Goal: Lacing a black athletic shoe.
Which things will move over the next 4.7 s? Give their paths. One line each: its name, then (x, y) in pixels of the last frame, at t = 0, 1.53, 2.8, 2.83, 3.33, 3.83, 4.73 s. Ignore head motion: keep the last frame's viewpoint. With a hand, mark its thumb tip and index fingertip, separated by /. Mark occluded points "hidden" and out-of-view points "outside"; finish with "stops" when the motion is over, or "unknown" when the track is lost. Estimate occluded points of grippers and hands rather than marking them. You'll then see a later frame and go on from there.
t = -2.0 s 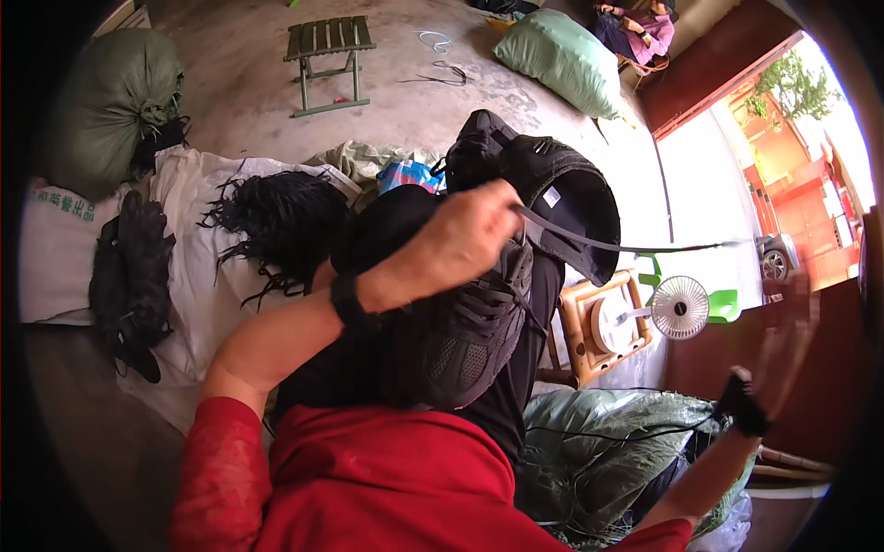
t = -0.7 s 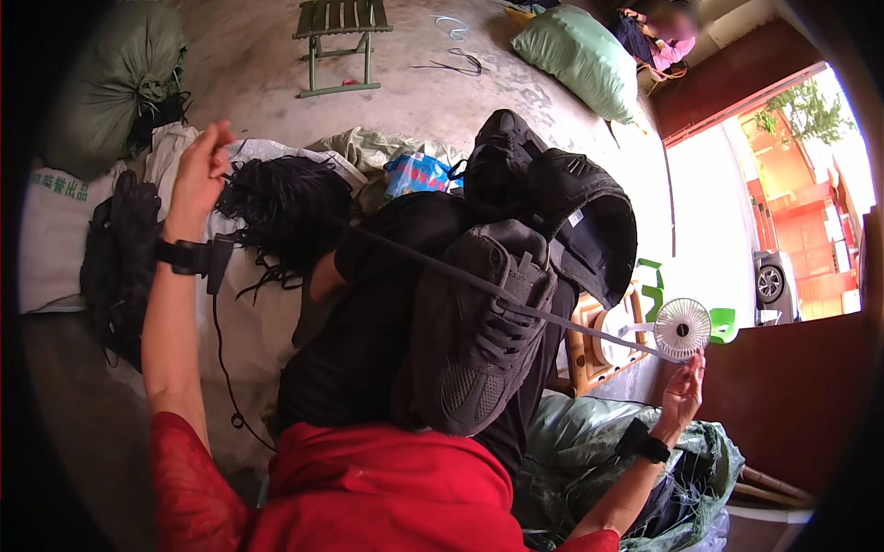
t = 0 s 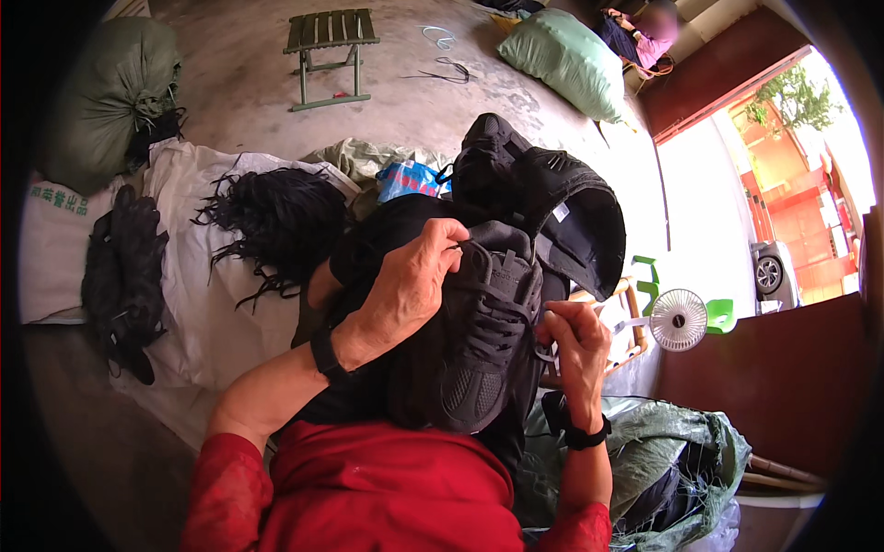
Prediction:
black athletic shoe: (482, 328) (477, 314) (482, 314) (481, 315) (475, 320) (465, 321) (463, 312)
black shoelace: (495, 304) (517, 315) (497, 302) (496, 303) (500, 311) (522, 302) (510, 277)
left hand: (454, 252)/(458, 239) (463, 308)/(461, 303) (450, 290)/(469, 287) (451, 290)/(469, 286) (483, 317)/(488, 292) (488, 318)/(502, 310) (487, 307)/(505, 294)
right hand: (551, 319)/(549, 303) (522, 309)/(530, 304) (522, 319)/(529, 300) (521, 317)/(528, 301) (551, 251)/(538, 263) (539, 269)/(528, 271) (691, 328)/(690, 321)

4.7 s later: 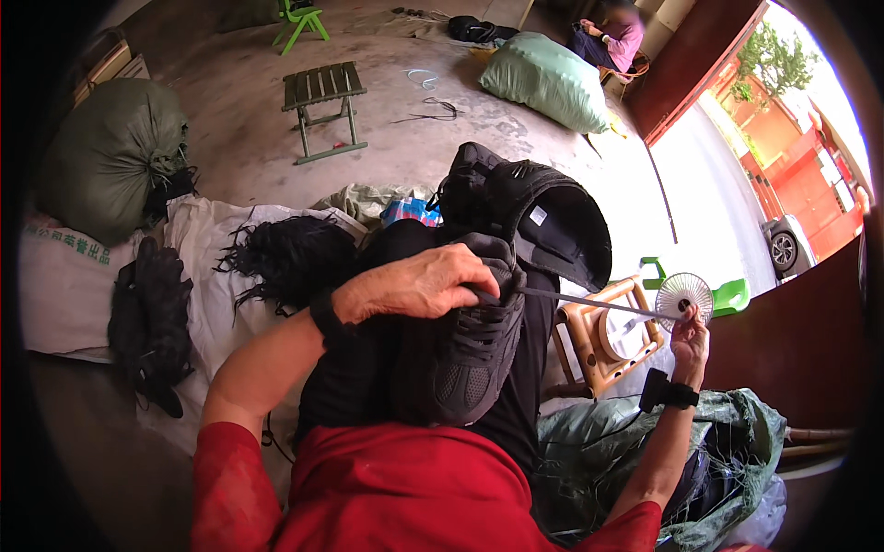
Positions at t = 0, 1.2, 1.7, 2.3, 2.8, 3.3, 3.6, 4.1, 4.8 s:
black shoelace: (514, 293) (521, 311) (526, 314) (529, 311) (522, 310) (520, 310) (518, 310) (535, 295) (513, 269)
left hand: (474, 305)/(489, 291) (494, 330)/(492, 323) (493, 324)/(485, 308) (479, 316)/(483, 310) (491, 308)/(502, 299) (490, 293)/(503, 289) (499, 304)/(494, 293) (514, 308)/(506, 289) (451, 293)/(467, 273)
right hand: (698, 309)/(696, 303) (537, 299)/(529, 296) (550, 315)/(533, 315) (563, 310)/(547, 309) (555, 308)/(537, 305) (548, 311)/(533, 307) (550, 312)/(534, 307) (619, 284)/(607, 275) (562, 289)/(558, 271)

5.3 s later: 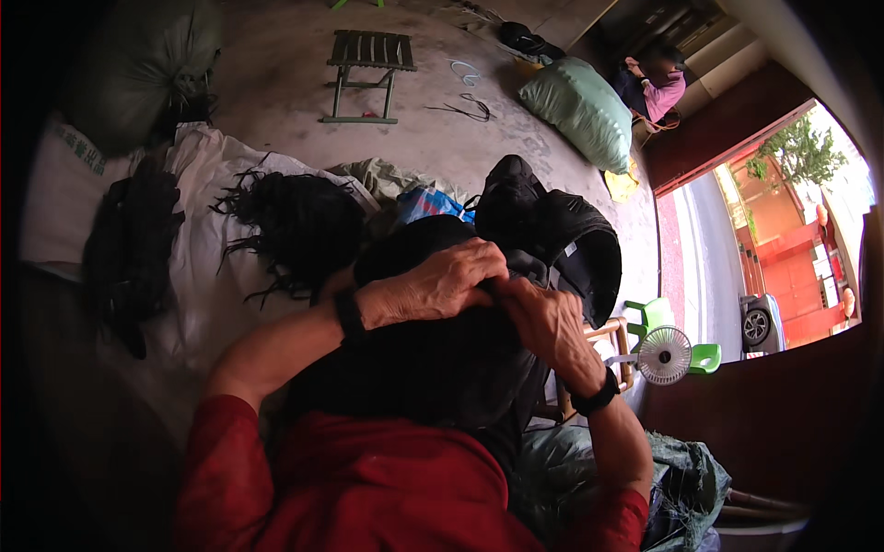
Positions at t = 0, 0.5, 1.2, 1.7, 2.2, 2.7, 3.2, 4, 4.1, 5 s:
black shoelace: (532, 297) (522, 299) (542, 301) (514, 295) (516, 297) (509, 300) (506, 302) (501, 304) (502, 304) (524, 292)
left hand: (482, 303)/(498, 282) (488, 295)/(511, 282) (435, 143)/(454, 133) (324, 136)/(336, 132) (373, 170)/(376, 155) (487, 275)/(488, 265) (484, 293)/(479, 291) (494, 280)/(506, 263) (494, 282)/(507, 266) (499, 294)/(511, 283)
right hand: (517, 304)/(512, 296) (766, 324)/(763, 323) (747, 357)/(744, 336) (662, 337)/(657, 329) (675, 333)/(674, 319) (531, 285)/(527, 280) (520, 293)/(518, 283) (511, 292)/(510, 283) (511, 293)/(510, 284) (652, 323)/(646, 318)

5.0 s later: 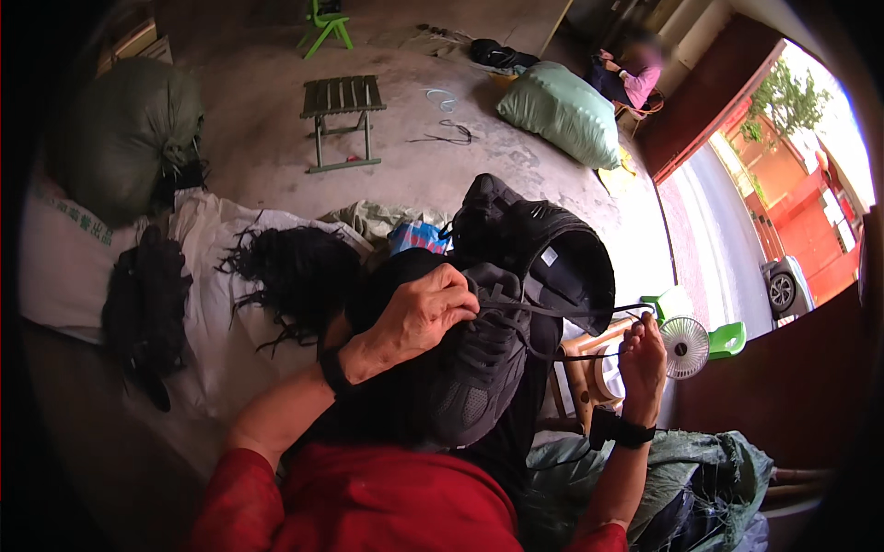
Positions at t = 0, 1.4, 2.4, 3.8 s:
black shoelace: (497, 310) (499, 340) (520, 342) (492, 324)
left hand: (468, 317)/(476, 305) (453, 387)/(454, 379) (514, 324)/(517, 319) (510, 267)/(488, 208)
right hand: (652, 318)/(644, 314) (715, 306)/(709, 296) (530, 339)/(540, 343) (475, 433)/(463, 414)

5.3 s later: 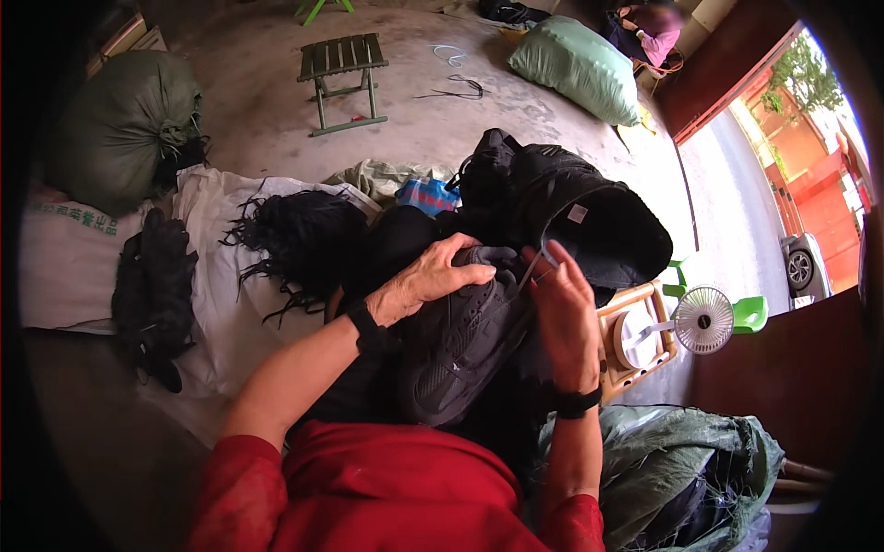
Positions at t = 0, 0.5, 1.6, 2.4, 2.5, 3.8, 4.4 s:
left hand: (490, 272)/(481, 250) (479, 279)/(475, 249) (506, 259)/(487, 223) (459, 238)/(473, 230) (454, 234)/(469, 227) (448, 303)/(453, 246) (421, 352)/(428, 302)
right hand: (570, 263)/(554, 241) (591, 256)/(578, 244) (499, 333)/(533, 295) (524, 337)/(529, 305) (527, 338)/(532, 306) (473, 306)/(503, 254) (539, 400)/(536, 400)

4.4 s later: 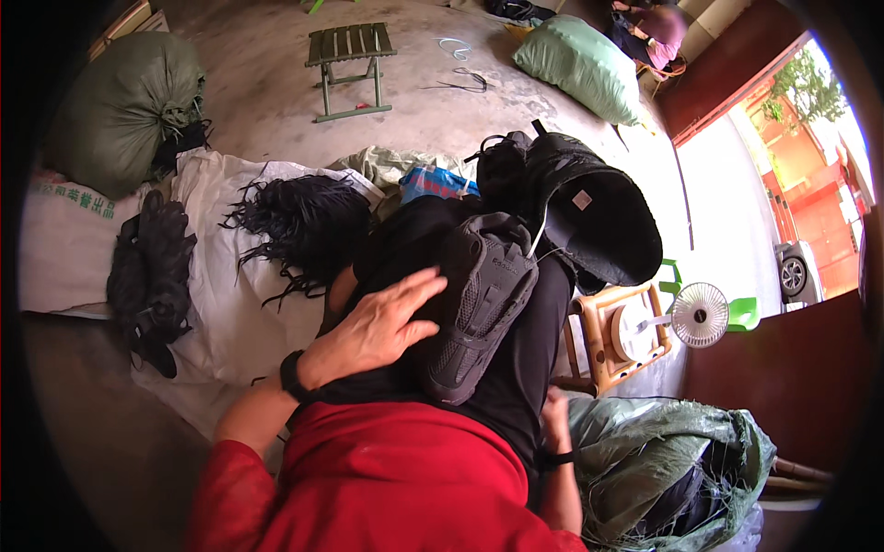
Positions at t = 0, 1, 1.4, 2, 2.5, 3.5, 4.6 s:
black shoelace: hidden hidden hidden (432, 392) (414, 367) hidden (449, 392)
left hand: (432, 332)/(440, 283) (414, 377)/(425, 356) (478, 415)/(504, 370) (197, 236)/(209, 211) (148, 150)/(159, 123) (241, 292)/(251, 266) (345, 309)/(360, 315)
right hand: (538, 389)/(535, 388) (522, 414)/(511, 414) (550, 404)/(549, 382) (636, 363)/(635, 338) (693, 303)/(693, 273) (348, 309)/(342, 311) (682, 412)/(673, 399)

